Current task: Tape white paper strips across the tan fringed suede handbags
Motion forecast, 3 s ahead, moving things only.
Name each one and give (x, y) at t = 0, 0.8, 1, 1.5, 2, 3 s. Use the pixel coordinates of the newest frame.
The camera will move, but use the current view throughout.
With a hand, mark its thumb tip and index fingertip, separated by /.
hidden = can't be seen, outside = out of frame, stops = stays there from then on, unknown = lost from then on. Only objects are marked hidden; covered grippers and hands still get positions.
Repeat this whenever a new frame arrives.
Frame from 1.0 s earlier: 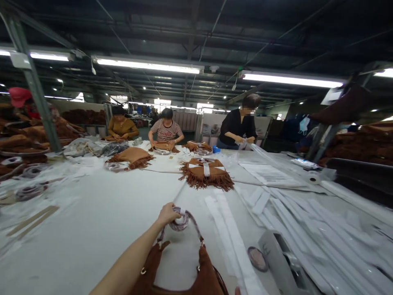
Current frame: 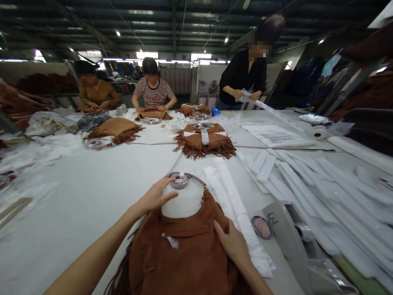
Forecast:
tan fringed suede handbag: (183, 250) outside stops
left hand: (175, 198)/(175, 186) outside outside outside outside outside
right hand: (216, 222)/(223, 218) outside outside outside outside outside

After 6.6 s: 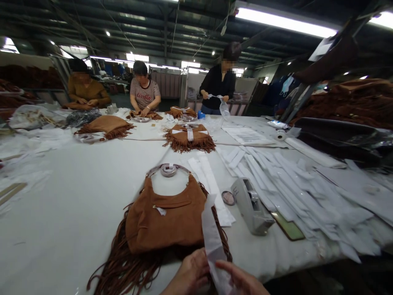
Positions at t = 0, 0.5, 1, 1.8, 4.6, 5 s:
tan fringed suede handbag: (167, 223) (167, 223) (167, 223) (171, 209) (175, 209) (175, 209)
white paper strip: (213, 246) (197, 271) (179, 264) (176, 242) (175, 187) (173, 184)
left hand: (202, 250)/(213, 251) (195, 294)/(192, 290) (172, 294)/(175, 291) (166, 231)/(167, 224) (170, 184)/(170, 184) (172, 181)/(171, 181)
right hand: outside/(215, 264) (228, 291)/(221, 285) (191, 279)/(182, 269) (185, 261)/(172, 246) unknown

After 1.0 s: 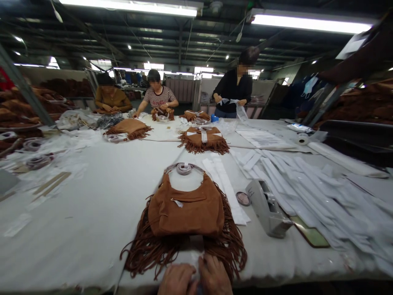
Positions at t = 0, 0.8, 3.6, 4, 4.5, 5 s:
tan fringed suede handbag: (186, 213) (189, 201) (193, 203) stops
white paper strip: (195, 256) (193, 234) (190, 185) (188, 183) (185, 179) (191, 256)
left hand: (192, 275)/(194, 273) (186, 220)/(187, 214) (187, 181)/(187, 182) (188, 178)/(187, 179) (186, 172)/(186, 172) (182, 243)/(177, 234)
right hand: (208, 267)/(200, 257) (202, 250)/(190, 235) unknown

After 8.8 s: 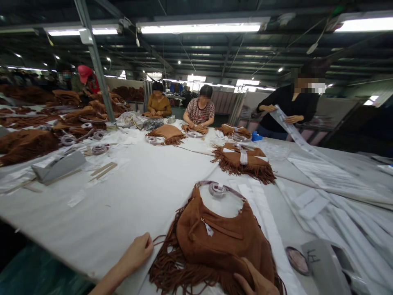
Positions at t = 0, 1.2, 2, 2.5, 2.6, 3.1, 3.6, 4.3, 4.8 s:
tan fringed suede handbag: (220, 242) (219, 246) (221, 245) (221, 248) (220, 248) (220, 246) (219, 247) (221, 250) (219, 250)
left hand: (148, 237)/(148, 244) (184, 230)/(180, 229) (195, 279)/(204, 255) (202, 262)/(199, 254) (202, 262)/(197, 256) (190, 269)/(192, 249) (190, 269)/(194, 252) (189, 265)/(203, 251) (202, 259)/(194, 262)
right hand: (239, 275)/(241, 258) (268, 269)/(269, 273) outside/(251, 276) (249, 279)/(251, 281) (250, 279)/(251, 279) (253, 281)/(250, 279) (255, 287)/(250, 282) outside/(256, 274) (252, 278)/(257, 287)

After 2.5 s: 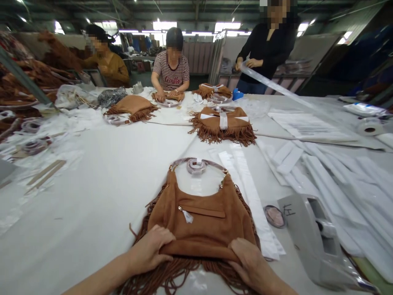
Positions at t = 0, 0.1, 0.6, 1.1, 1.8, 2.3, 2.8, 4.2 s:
left hand: (175, 256)/(173, 246) (175, 256)/(172, 248) (162, 268)/(165, 243) (161, 269)/(169, 243) (160, 264)/(175, 245) (177, 251)/(170, 253) (178, 262)/(188, 244) (182, 236)/(177, 242)
right hand: (229, 253)/(231, 255) (230, 254)/(231, 253) (232, 255)/(230, 253) (235, 260)/(229, 256) (240, 285)/(235, 254) (231, 253)/(237, 258) (227, 261)/(232, 256) (226, 238)/(230, 244)

